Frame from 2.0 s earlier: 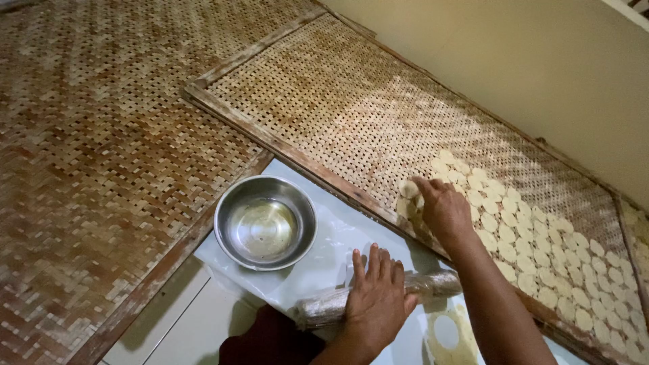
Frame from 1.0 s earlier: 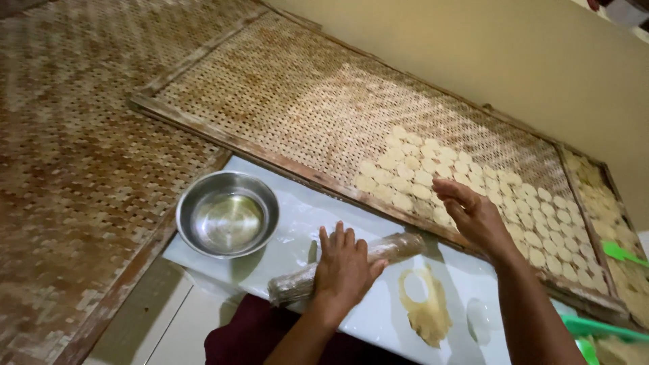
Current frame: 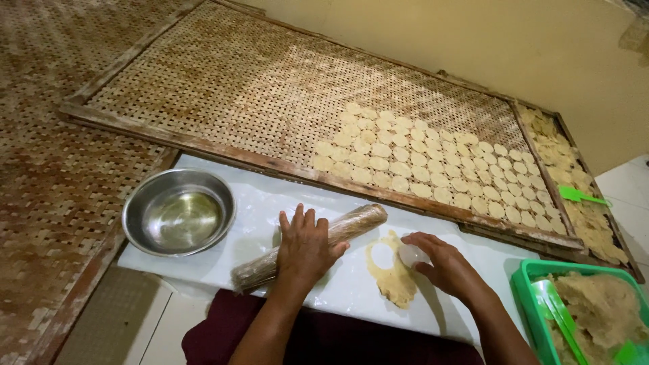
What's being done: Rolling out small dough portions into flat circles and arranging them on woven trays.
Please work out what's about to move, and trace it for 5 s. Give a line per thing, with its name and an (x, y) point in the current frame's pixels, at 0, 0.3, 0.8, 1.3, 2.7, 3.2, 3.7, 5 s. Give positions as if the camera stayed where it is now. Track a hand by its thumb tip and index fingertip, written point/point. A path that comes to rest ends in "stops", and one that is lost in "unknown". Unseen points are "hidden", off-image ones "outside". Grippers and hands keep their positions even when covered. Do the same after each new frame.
small translucent round cutter cup: (412, 254) (404, 252) (405, 251) (407, 253) hidden hidden (463, 270) (463, 270)
flattened piece of yellow dough: (393, 275) (393, 275) (393, 275) (393, 275) (396, 277) (397, 283) (397, 283) (403, 285)
thin round dough disc: hidden hidden hidden hidden (412, 252) (423, 243) (438, 233) (442, 253)
left hand: (348, 246)/(320, 226) (348, 246)/(320, 226) (348, 245)/(321, 228) (348, 246)/(322, 227) (345, 246)/(322, 228) (347, 248)/(323, 229) (351, 248)/(329, 208) (418, 263)/(403, 268)
right hand: (419, 272)/(404, 243) (411, 270)/(398, 242) (411, 266)/(400, 240) (414, 268)/(401, 237) (421, 253)/(414, 241) (436, 241)/(429, 230) (448, 230)/(440, 217) (457, 249)/(445, 237)

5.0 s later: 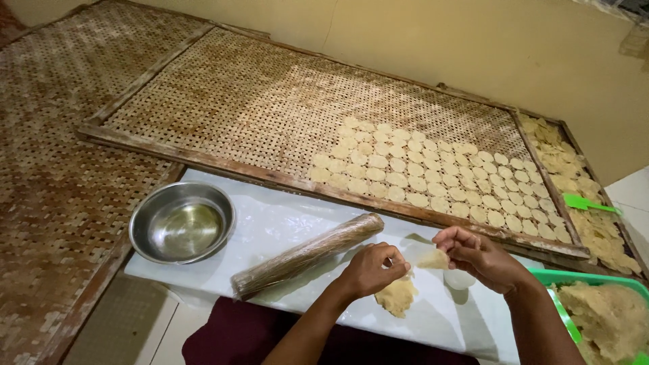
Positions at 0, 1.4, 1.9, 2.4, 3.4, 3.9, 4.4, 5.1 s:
flattened piece of yellow dough: (396, 293) hidden hidden hidden (394, 298) (396, 291) (384, 287) (395, 293)
thin round dough disc: (434, 260) (310, 149) (315, 151) (324, 149) stops
right hand: (451, 256)/(438, 244) (328, 143)/(320, 135) (335, 151)/(322, 145) (354, 154)/(336, 143) (412, 312)/(400, 294) (460, 290)/(445, 266) (393, 272)/(376, 248) (443, 317)/(416, 292)

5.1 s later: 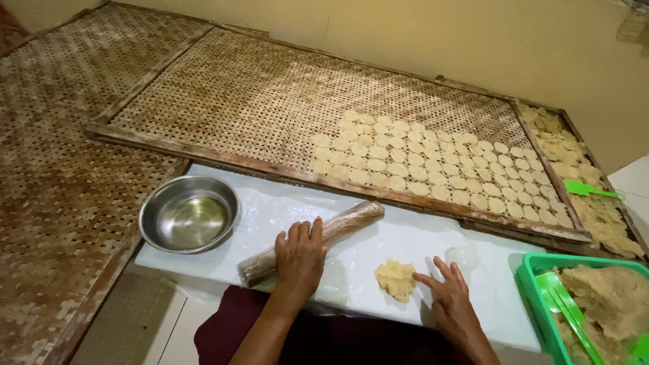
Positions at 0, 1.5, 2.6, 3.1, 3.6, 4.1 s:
plastic-wrapped wooden rolling pin: (311, 241) (311, 244) (383, 272) (385, 254) (386, 252) (374, 266)
left hand: (325, 249)/(317, 218) (319, 255)/(318, 219) (377, 252)/(381, 220) (383, 229)/(387, 188) (382, 217)/(389, 184) (370, 280)/(366, 237)
right hand: (442, 300)/(416, 277) (467, 280)/(461, 256) (423, 262)/(419, 243) (426, 236)/(431, 211) (429, 224)/(440, 201) (410, 278)/(420, 242)

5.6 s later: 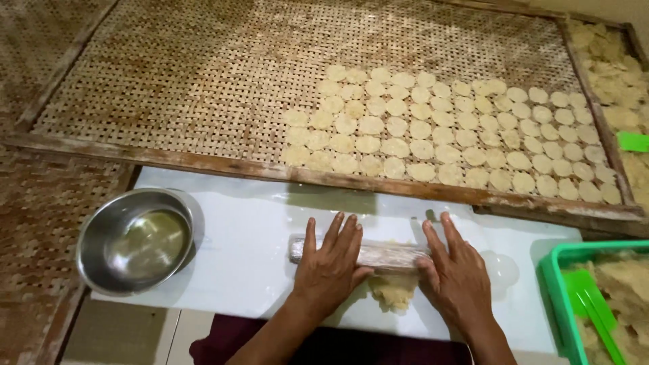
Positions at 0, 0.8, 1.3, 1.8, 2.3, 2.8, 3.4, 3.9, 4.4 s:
plastic-wrapped wooden rolling pin: (370, 255) (370, 260) (374, 246) (375, 251) (371, 245) (370, 256) (364, 259) (372, 242) (379, 223)
left hand: (373, 269)/(356, 228) (370, 257)/(357, 220) (362, 223)/(362, 188) (366, 236)/(362, 203) (365, 224)/(363, 188) (361, 274)/(349, 242) (362, 257)/(359, 222) (365, 224)/(372, 184) (368, 182)/(375, 152)
right hand: (418, 260)/(426, 223) (424, 265)/(422, 235) (424, 228)/(425, 198) (425, 235)/(427, 205) (421, 225)/(422, 195) (415, 288)/(415, 247) (420, 262)/(419, 236) (426, 229)/(429, 200) (428, 188)/(439, 163)

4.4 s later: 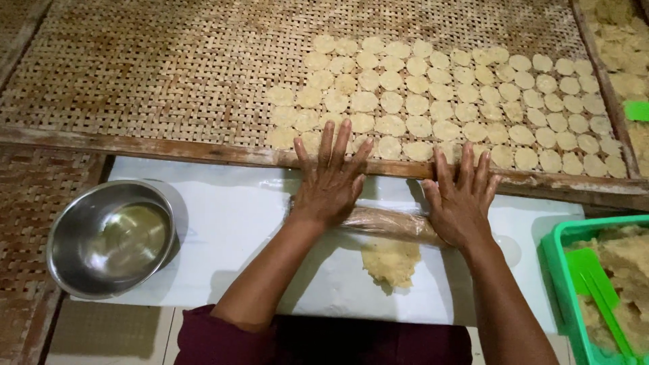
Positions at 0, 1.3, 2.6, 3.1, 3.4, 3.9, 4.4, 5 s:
plastic-wrapped wooden rolling pin: (373, 221) (346, 201) (355, 235) (373, 261) (373, 239) (375, 237) (373, 254) (377, 227)
left hand: (361, 177)/(368, 145) (329, 234)/(305, 204) (343, 265)/(322, 234) (376, 253)/(370, 209) (366, 208)/(371, 171) (366, 199)/(371, 166) (363, 237)/(367, 200) (366, 189)/(371, 155)
right hand: (425, 182)/(438, 154) (430, 232)/(417, 222) (444, 280)/(445, 252) (426, 247)/(421, 219) (421, 211)/(424, 178) (422, 205)/(432, 174) (425, 249)/(433, 215) (425, 195)/(433, 166)

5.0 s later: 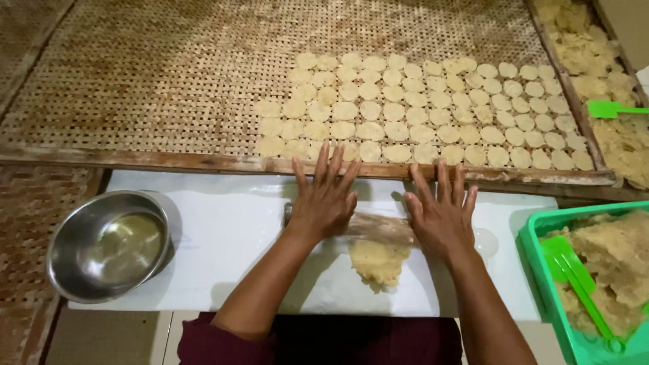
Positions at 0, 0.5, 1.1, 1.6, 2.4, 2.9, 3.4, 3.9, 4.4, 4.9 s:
plastic-wrapped wooden rolling pin: (365, 226) (363, 231) (363, 254) (361, 256) (370, 222) (370, 226) (361, 244) (374, 205) (371, 227) (368, 243)
left hand: (353, 190)/(356, 158) (355, 215)/(360, 178) (350, 270)/(350, 233) (350, 273)/(352, 237) (358, 184)/(370, 151) (361, 200)/(372, 166) (361, 240)/(356, 198) (368, 154)/(368, 121) (370, 199)/(367, 162) (359, 261)/(345, 235)
right hand: (408, 192)/(415, 166) (413, 219)/(417, 189) (409, 280)/(417, 238) (412, 298)/(418, 258) (424, 201)/(425, 172) (422, 212)/(429, 181) (425, 247)/(434, 215) (422, 166)/(433, 136) (422, 202)/(430, 172) (435, 243)/(452, 197)

